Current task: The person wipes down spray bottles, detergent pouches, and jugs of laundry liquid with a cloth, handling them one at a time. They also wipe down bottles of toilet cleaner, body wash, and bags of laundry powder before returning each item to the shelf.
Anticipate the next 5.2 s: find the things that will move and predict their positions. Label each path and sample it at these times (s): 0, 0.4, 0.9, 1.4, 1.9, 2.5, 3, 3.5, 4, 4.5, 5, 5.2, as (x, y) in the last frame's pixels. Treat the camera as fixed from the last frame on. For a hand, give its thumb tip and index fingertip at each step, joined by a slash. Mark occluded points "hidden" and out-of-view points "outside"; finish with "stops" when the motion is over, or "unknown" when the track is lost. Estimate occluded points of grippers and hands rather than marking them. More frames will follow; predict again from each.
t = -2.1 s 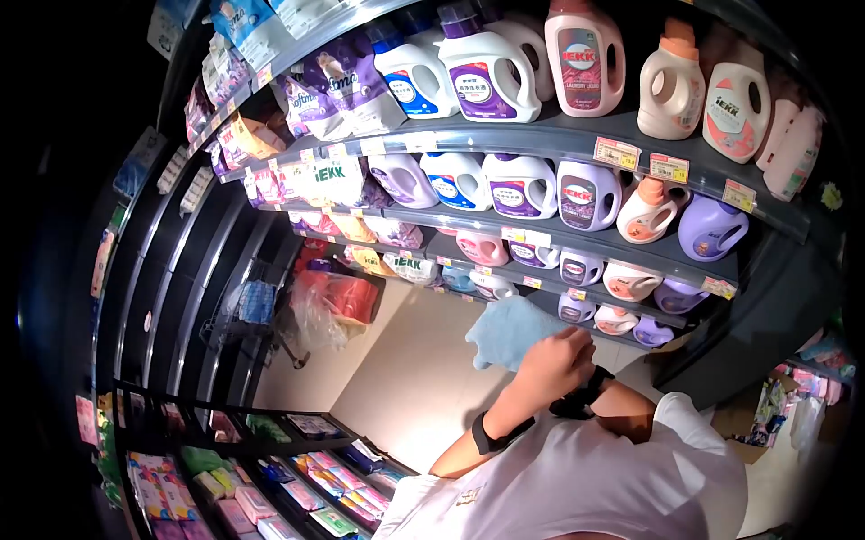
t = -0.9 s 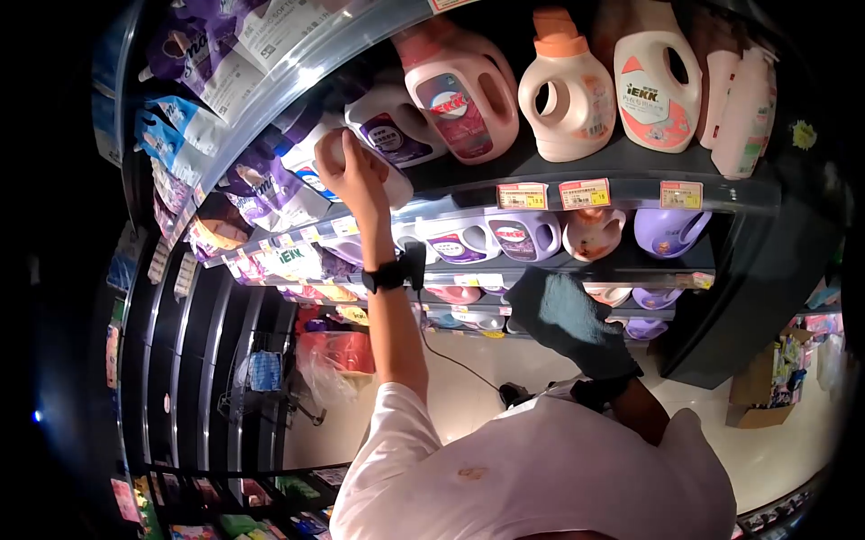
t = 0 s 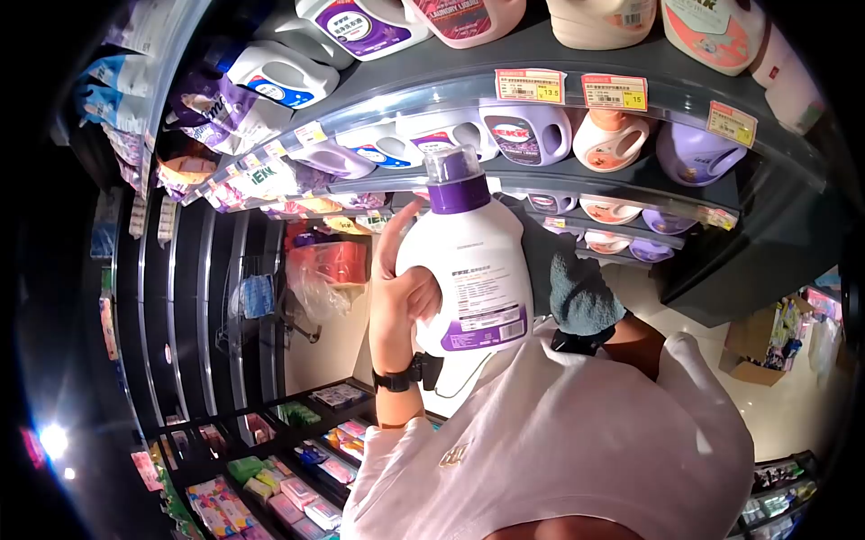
white detergent jug with purple cap: (464, 267) (479, 287) (449, 264) (486, 282) (470, 299) (452, 266) (461, 263) (414, 283) (452, 255) (492, 226) (538, 252) (497, 262)
blue-gray cleaning cloth: (568, 281) (545, 274) (504, 292) (509, 295) (511, 306) (503, 277) (528, 292) (548, 333) (530, 307) (597, 231) (587, 291) (614, 322)
left hand: (423, 270)/(416, 207) (453, 250)/(462, 241) (425, 263)/(430, 248) (454, 288)/(447, 279) (425, 274)/(430, 266) (441, 315)/(452, 291) (459, 305)/(466, 280) (427, 292)/(443, 261) (479, 274)/(511, 254) (432, 257)/(458, 286) (543, 341)/(538, 320) (414, 331)/(459, 342)
right hand: (520, 292)/(511, 241) (508, 293)/(496, 239) (493, 302)/(480, 262) (482, 294)/(477, 222) (477, 321)/(463, 259) (473, 286)/(493, 208) (498, 288)/(491, 171) (520, 359)/(486, 269) (519, 314)/(516, 248) (598, 207)/(574, 190) (554, 277)/(560, 213) (597, 320)/(600, 210)

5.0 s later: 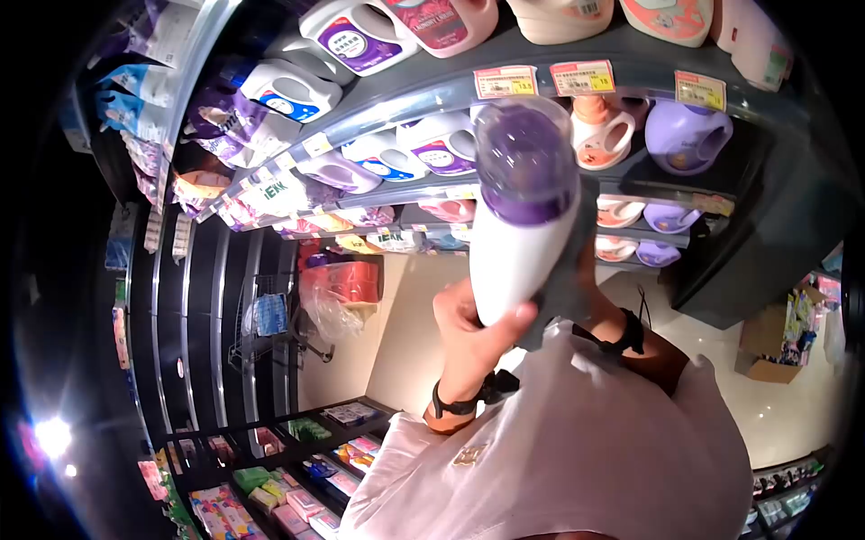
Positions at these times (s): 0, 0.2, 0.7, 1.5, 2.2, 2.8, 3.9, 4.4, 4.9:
white detergent jug with purple cap: (522, 229) (484, 243) (425, 294) (364, 188) (281, 95) (327, 53) (338, 56) (338, 56) hidden
blue-gray cleaning cloth: (573, 263) (594, 277) (490, 300) (541, 238) (576, 220) (574, 222) (409, 255) (317, 275) (276, 253)
left hand: (523, 300)/(520, 286) (396, 293)/(441, 307) (435, 254)/(453, 238) (291, 190)/(313, 198) (251, 74)/(233, 85) (356, 11)/(356, 1) (418, 277)/(406, 276) (326, 282)/(320, 283) (288, 245)/(288, 247)
right hand: (536, 248)/(541, 192) (575, 274)/(567, 172) (490, 356)/(462, 290) (563, 210)/(540, 207) (591, 195)/(567, 195) (578, 194)/(559, 200) (444, 235)/(427, 246) (324, 267)/(319, 274) (272, 248)/(269, 254)

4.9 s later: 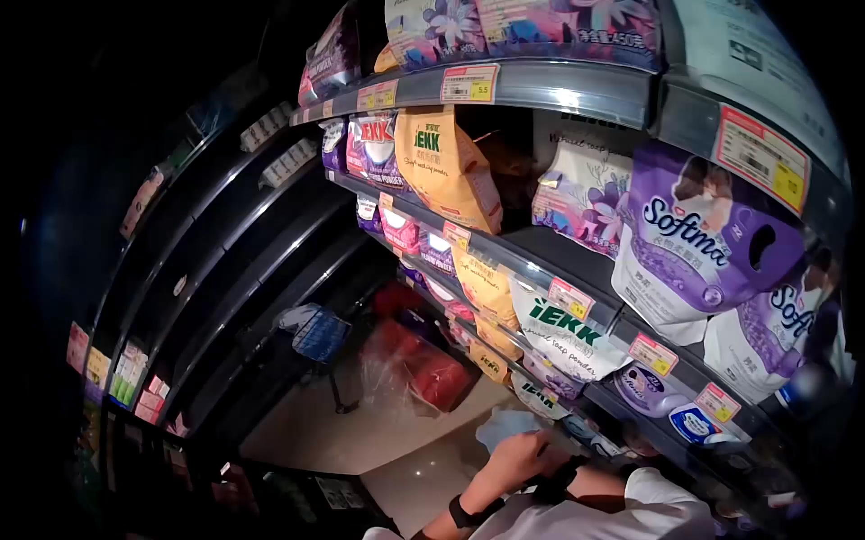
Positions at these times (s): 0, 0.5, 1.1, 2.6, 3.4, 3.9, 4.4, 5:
blue-gray cleaning cloth: (511, 431) (453, 347) (419, 350) (399, 383) (396, 407) (408, 426) (417, 424) (391, 344)
yellow iEKK washing powder bag: (446, 169) (446, 169) (446, 169) (439, 166) (377, 308) (439, 332) (449, 328) (450, 314)
left hand: (550, 445)/(540, 441) (505, 387)/(500, 384) (461, 400)/(463, 396) (365, 149)/(381, 143) (367, 232)/(363, 238) (405, 302)/(421, 314) (387, 341)/(403, 323) (395, 349)/(404, 327)
right hand: (504, 413)/(491, 416) (447, 340)/(438, 343) (405, 345)/(406, 345) (387, 368)/(392, 354) (412, 358)/(416, 337) (434, 383)/(433, 364) (444, 371)/(460, 361) (382, 368)/(376, 342)

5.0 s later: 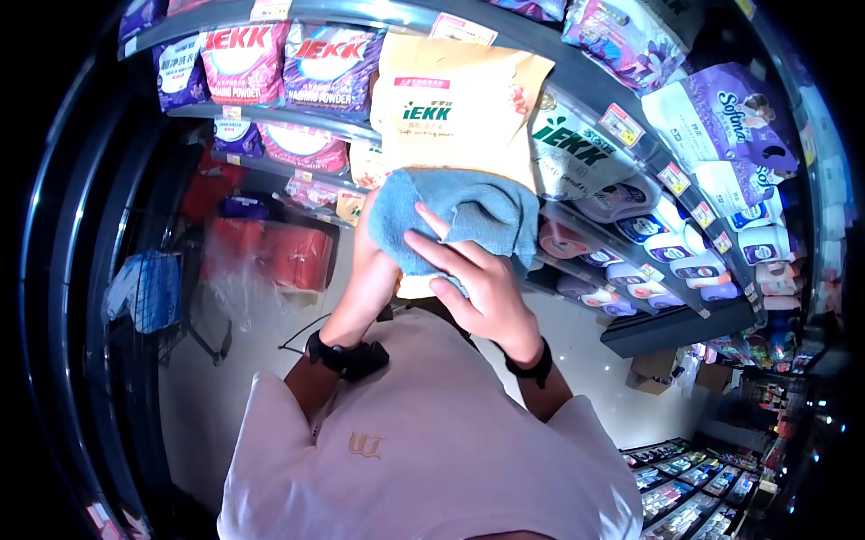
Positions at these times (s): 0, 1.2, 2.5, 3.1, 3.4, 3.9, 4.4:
blue-gray cleaning cloth: (453, 219) (402, 271) (516, 269) (562, 225) (577, 235) (557, 214) (510, 240)
yellow iEKK washing powder bag: (453, 151) (340, 207) (405, 140) (389, 103) (396, 99) (364, 75) (369, 49)
left hand: (420, 228)/(405, 189) (380, 260)/(400, 241) (375, 170)/(406, 151) (399, 142)/(423, 121) (379, 142)/(413, 115) (422, 208)/(412, 153) (429, 196)/(370, 148)
right hand: (440, 269)/(419, 229) (364, 303)/(353, 259) (504, 216)/(519, 181) (552, 215)/(564, 193) (577, 242)/(582, 197) (496, 217)/(565, 175) (467, 222)/(487, 178)

